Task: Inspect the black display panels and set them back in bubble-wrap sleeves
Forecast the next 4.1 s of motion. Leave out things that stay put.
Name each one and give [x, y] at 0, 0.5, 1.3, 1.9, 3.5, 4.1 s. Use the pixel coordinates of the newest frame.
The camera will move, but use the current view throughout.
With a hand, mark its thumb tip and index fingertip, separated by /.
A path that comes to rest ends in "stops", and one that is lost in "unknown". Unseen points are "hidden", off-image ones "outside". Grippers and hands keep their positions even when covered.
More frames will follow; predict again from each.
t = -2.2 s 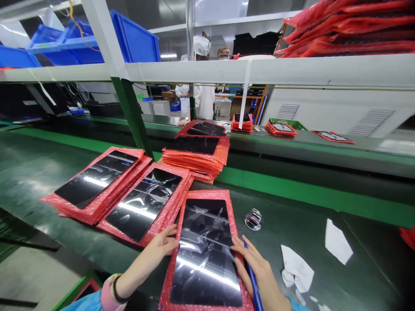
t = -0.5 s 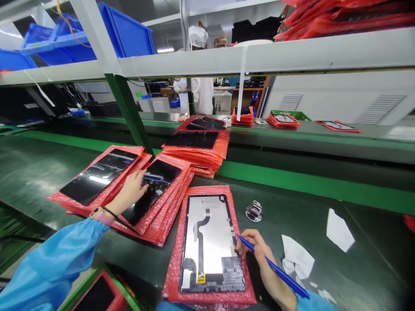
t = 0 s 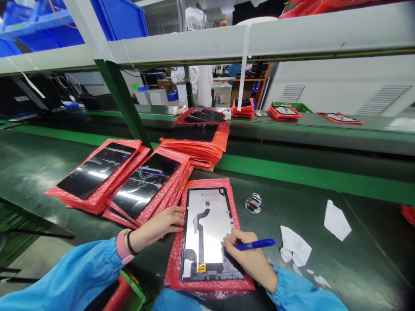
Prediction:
black display panel: [209, 232] [212, 232] [219, 203] [224, 182] [240, 181] [257, 174]
blue pen: [253, 245] [255, 236] [310, 232] [293, 218] hidden [320, 219]
left hand: [186, 222]/[188, 212] [195, 215]/[192, 207] [203, 182]/[202, 170] [211, 161]/[207, 144] [222, 184]/[238, 179] [210, 174]/[214, 175]
right hand: [224, 239]/[237, 252] [228, 228]/[237, 241] [268, 203]/[255, 196] [251, 211]/[253, 192] unknown

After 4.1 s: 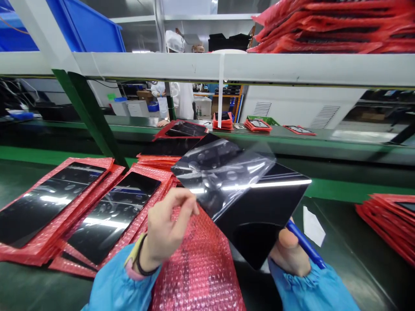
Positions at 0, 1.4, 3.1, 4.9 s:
black display panel: [241, 194] [200, 179] [202, 218] [240, 238]
blue pen: [305, 244] [280, 257] [306, 257] [317, 234]
left hand: [193, 199]/[197, 201] [146, 178]/[152, 177] [152, 186]/[159, 193] unknown
right hand: [286, 229]/[255, 183] [240, 238]/[251, 183] [250, 222]/[239, 216] [275, 209]/[301, 211]

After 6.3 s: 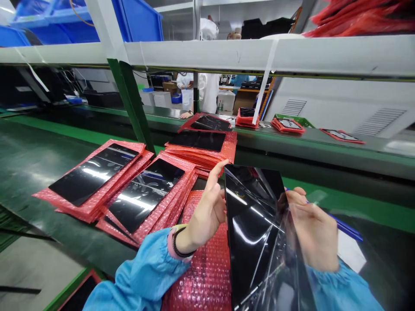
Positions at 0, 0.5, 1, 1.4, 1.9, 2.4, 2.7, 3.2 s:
black display panel: [265, 242] [267, 243] [264, 250] [235, 265] [213, 252] [211, 250] stops
blue pen: [342, 227] [337, 221] [316, 216] [285, 233] [291, 236] [287, 226] [288, 268] [269, 308]
left hand: [222, 179]/[227, 161] [236, 204]/[224, 160] [227, 182]/[226, 163] [211, 202]/[209, 184] [199, 207]/[199, 193] [199, 218]/[193, 199] [188, 234]/[185, 220] [202, 221]/[197, 209]
right hand: [298, 207]/[305, 195] [293, 204]/[299, 194] [278, 195]/[290, 189] [258, 213]/[264, 207] [269, 210]/[271, 205] [267, 209]/[267, 205] [261, 237]/[258, 227] [244, 269]/[238, 260]

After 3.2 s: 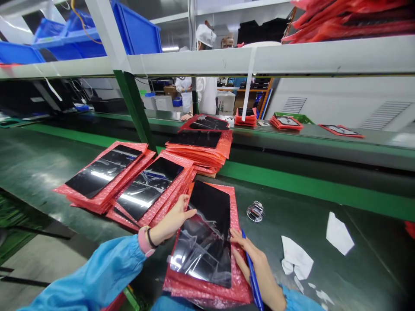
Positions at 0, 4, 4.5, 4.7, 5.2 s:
black display panel: [204, 233] [148, 185] stops
blue pen: [252, 272] [256, 238] stops
stack of panels in red bubble-wrap sleeves: hidden hidden [408, 278] outside [224, 256]
black display panel: hidden outside [304, 223] [233, 253] [215, 251]
right hand: [237, 249]/[231, 242] outside outside/[389, 280] [320, 227]/[277, 222] [236, 235]/[248, 200]

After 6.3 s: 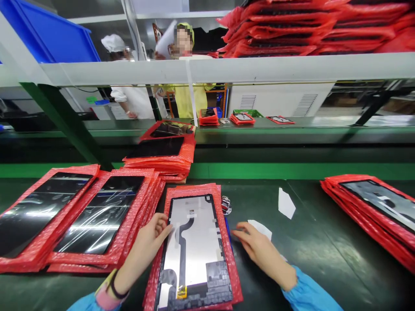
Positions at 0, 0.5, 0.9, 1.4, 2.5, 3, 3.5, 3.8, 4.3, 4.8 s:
blue pen: [228, 228] [243, 258] [281, 229] [265, 222] [269, 236] [282, 212] [262, 206] [265, 198] stops
black display panel: [193, 251] [192, 249] [189, 241] [196, 194] [189, 194] [190, 193] [194, 198] [196, 196] [198, 193] [197, 191]
left hand: [172, 224]/[167, 220] [170, 218]/[162, 227] [179, 203]/[180, 193] [174, 170]/[171, 157] [168, 170]/[167, 158] [166, 169]/[165, 156] [172, 170]/[169, 158] [174, 170]/[174, 160] [176, 171]/[175, 158] [180, 173]/[173, 157]
right hand: [243, 236]/[233, 234] [241, 246]/[233, 251] [265, 215]/[248, 209] [221, 199]/[229, 212] [222, 207]/[237, 229] [237, 180]/[229, 185] [219, 193]/[229, 199] [220, 188]/[221, 196] [224, 187]/[224, 185] [225, 186]/[223, 194]

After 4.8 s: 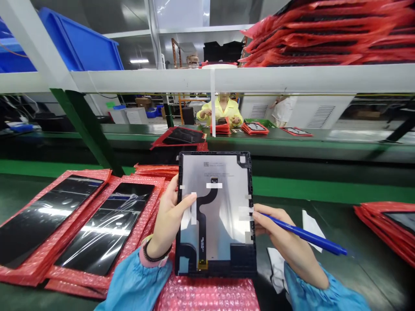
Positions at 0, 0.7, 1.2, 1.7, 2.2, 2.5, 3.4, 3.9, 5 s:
blue pen: [302, 233] [320, 243] [317, 253] [307, 260] [296, 267] [296, 272] [316, 287] [320, 274] [308, 279]
black display panel: [216, 213] [236, 221] [240, 211] [234, 209] [202, 189] [204, 186] [198, 213] [215, 234] [222, 232]
left hand: [198, 191]/[190, 170] [220, 235]/[248, 233] [210, 224]/[219, 227] [177, 182]/[180, 182] [150, 185]/[153, 184] [150, 183]/[154, 183] unknown
right hand: [252, 212]/[247, 220] [296, 215]/[244, 222] [296, 233]/[252, 209] unknown

